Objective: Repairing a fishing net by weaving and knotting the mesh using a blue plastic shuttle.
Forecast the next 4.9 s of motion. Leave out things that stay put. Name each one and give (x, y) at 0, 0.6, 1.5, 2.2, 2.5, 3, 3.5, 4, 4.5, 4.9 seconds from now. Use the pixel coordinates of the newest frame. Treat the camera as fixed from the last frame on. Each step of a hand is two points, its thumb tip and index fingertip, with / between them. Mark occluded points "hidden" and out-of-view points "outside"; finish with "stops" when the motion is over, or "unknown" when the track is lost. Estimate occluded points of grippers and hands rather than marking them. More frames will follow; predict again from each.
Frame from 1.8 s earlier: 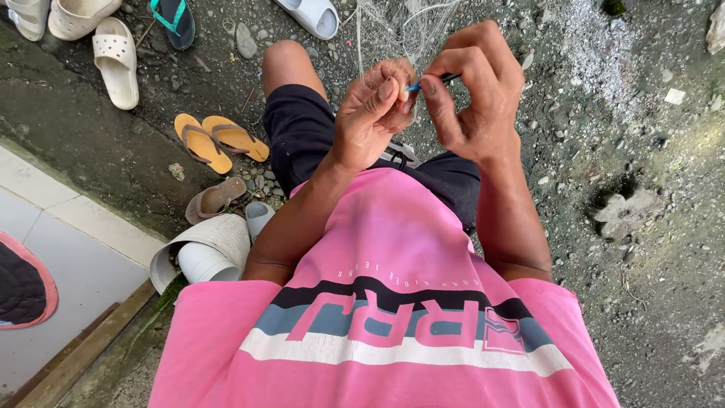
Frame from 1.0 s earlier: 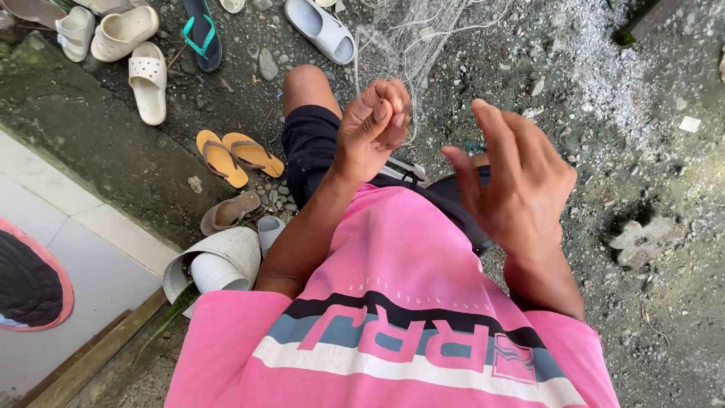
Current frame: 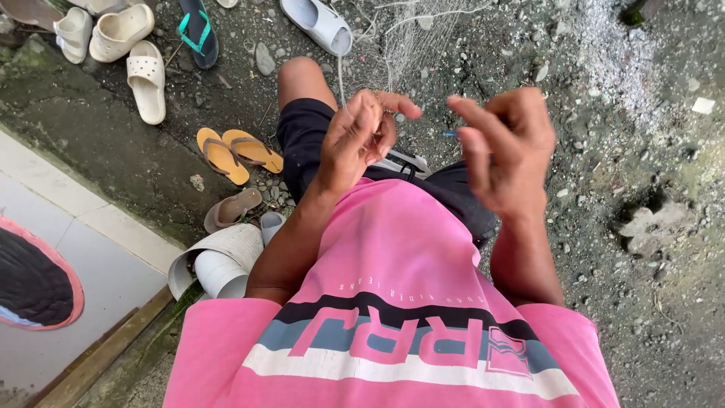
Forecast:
blue plastic netting shuttle: (453, 135) (438, 127) hidden (521, 160) (505, 202) (518, 169) (515, 187) (461, 147) (448, 133) (455, 114)
white mesh fishing net: (410, 45) (425, 58) (404, 60) (404, 78) (408, 83) (410, 80) (415, 69) (421, 65) (437, 59) (450, 57)
left hand: (368, 113)/(369, 131) (412, 145)/(386, 137) (389, 103)/(400, 134) (417, 145)/(380, 143) (421, 144)/(382, 144) (419, 138)/(384, 143) (424, 143)/(384, 153) (408, 113)/(392, 147) (424, 103)/(438, 126) (436, 104)/(448, 126)
right hand: (476, 125)/(462, 97) (425, 149)/(421, 117) (430, 102)/(440, 108) (482, 175)/(492, 150) (469, 200)/(461, 196) (491, 175)/(469, 147) (459, 187)/(449, 177) (474, 143)/(463, 123) (464, 127)/(458, 124) (463, 118)/(459, 97)

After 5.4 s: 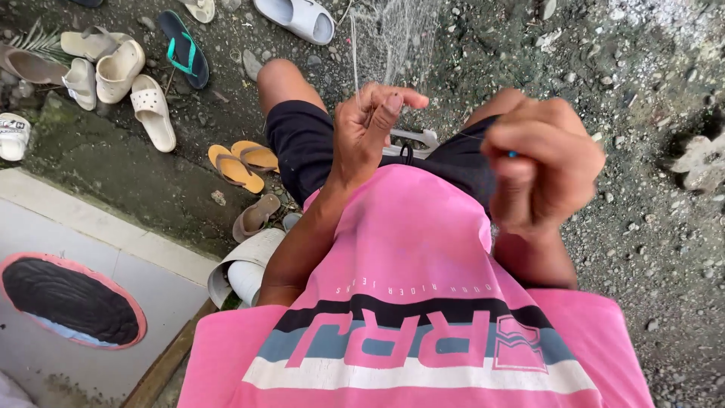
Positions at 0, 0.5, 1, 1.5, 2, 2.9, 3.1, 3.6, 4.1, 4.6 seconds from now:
blue plastic netting shuttle: (513, 154) (404, 232) (466, 153) (343, 154) (230, 132) (232, 145) (234, 150) (232, 160) (235, 172) (241, 171)
white mesh fishing net: (391, 43) (383, 63) (344, 83) (370, 80) (324, 121) (309, 65) (313, 66) (321, 71) (316, 85) (319, 92)
small blue-handled metal cutter: hidden hidden hidden hidden hidden hidden hidden (406, 105) (357, 122) (355, 119)
left hand: (395, 99)/(415, 109) (397, 113)/(392, 130) (347, 119)/(346, 140) (388, 125)/(382, 105) (268, 118)/(296, 123) (251, 125)/(282, 146) (258, 132)/(288, 155) (263, 146)/(290, 165) (271, 162)/(296, 173) (275, 160)/(299, 169)
right hand: (499, 159)/(502, 131) (398, 235)/(382, 202) (450, 179)/(439, 145) (343, 165)/(337, 132) (384, 178)/(382, 141) (405, 155)/(412, 129) (390, 168)/(391, 158) (404, 114)/(389, 100) (360, 128)/(362, 118) (359, 122)/(357, 112)

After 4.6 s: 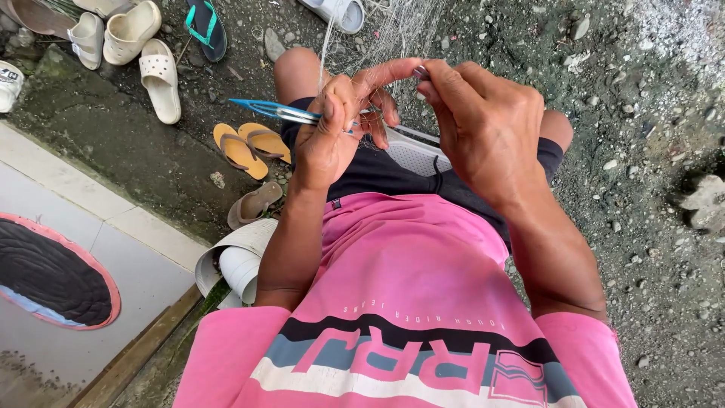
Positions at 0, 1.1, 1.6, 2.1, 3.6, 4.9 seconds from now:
blue plastic netting shuttle: (288, 113) (287, 108) (291, 109) (271, 101) (420, 88) (413, 61)
white mesh fishing net: (397, 28) (375, 45) (371, 53) (364, 41) (380, 35) (356, 26)
small blue-handled metal cutter: (423, 75) (450, 125) (455, 127) (429, 152) hidden hidden
left hand: (334, 102)/(349, 125) (330, 99)/(347, 119) (333, 102)/(350, 121) (310, 85)/(329, 108) (392, 105)/(338, 103) (345, 45)/(323, 86)
right hand: (428, 77)/(426, 67) (420, 101)/(415, 92) (424, 99)/(416, 90) (425, 128)/(422, 125) (430, 86)/(427, 77) (398, 58)/(410, 61)

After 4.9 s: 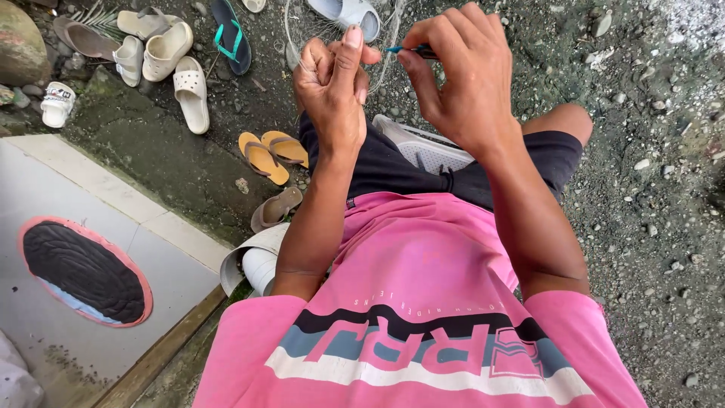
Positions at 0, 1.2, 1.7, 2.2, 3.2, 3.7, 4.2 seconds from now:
blue plastic netting shuttle: (417, 50) hidden hidden hidden (458, 99) (454, 93) (483, 44)
white mesh fishing net: (362, 20) (381, 48) (379, 51) (389, 47) (392, 45) (417, 35) (420, 38)
left hand: (352, 38)/(333, 80) (406, 81)/(356, 87) (400, 80)/(350, 84) (412, 80)/(364, 86) (392, 92)/(366, 100) (383, 81)/(394, 95) (432, 89)/(384, 90)
right hand: (402, 47)/(414, 50) (448, 34)/(449, 47) unknown

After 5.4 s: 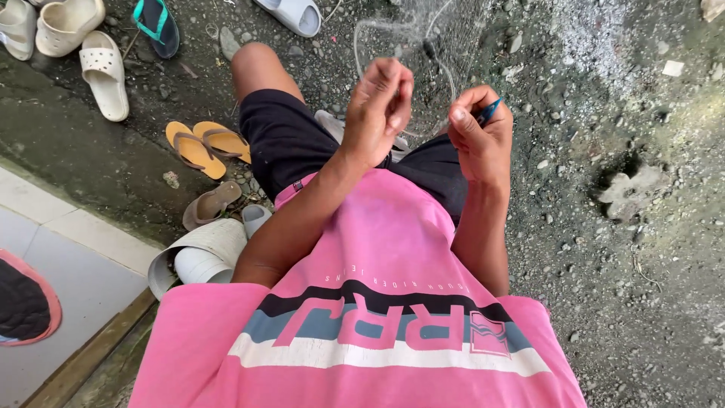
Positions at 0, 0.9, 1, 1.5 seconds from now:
blue plastic netting shuttle: (488, 112) (521, 70) (505, 83) (462, 86)
white mesh fishing net: (425, 45) (403, 40) (405, 41) (381, 46)
left hand: (394, 70)/(405, 81) (402, 85)/(400, 103) (401, 82)/(410, 102) (393, 88)/(392, 106)
right hand: (453, 109)/(457, 110) (506, 83)/(503, 54) (500, 75)/(491, 53) (462, 75)/(468, 76)

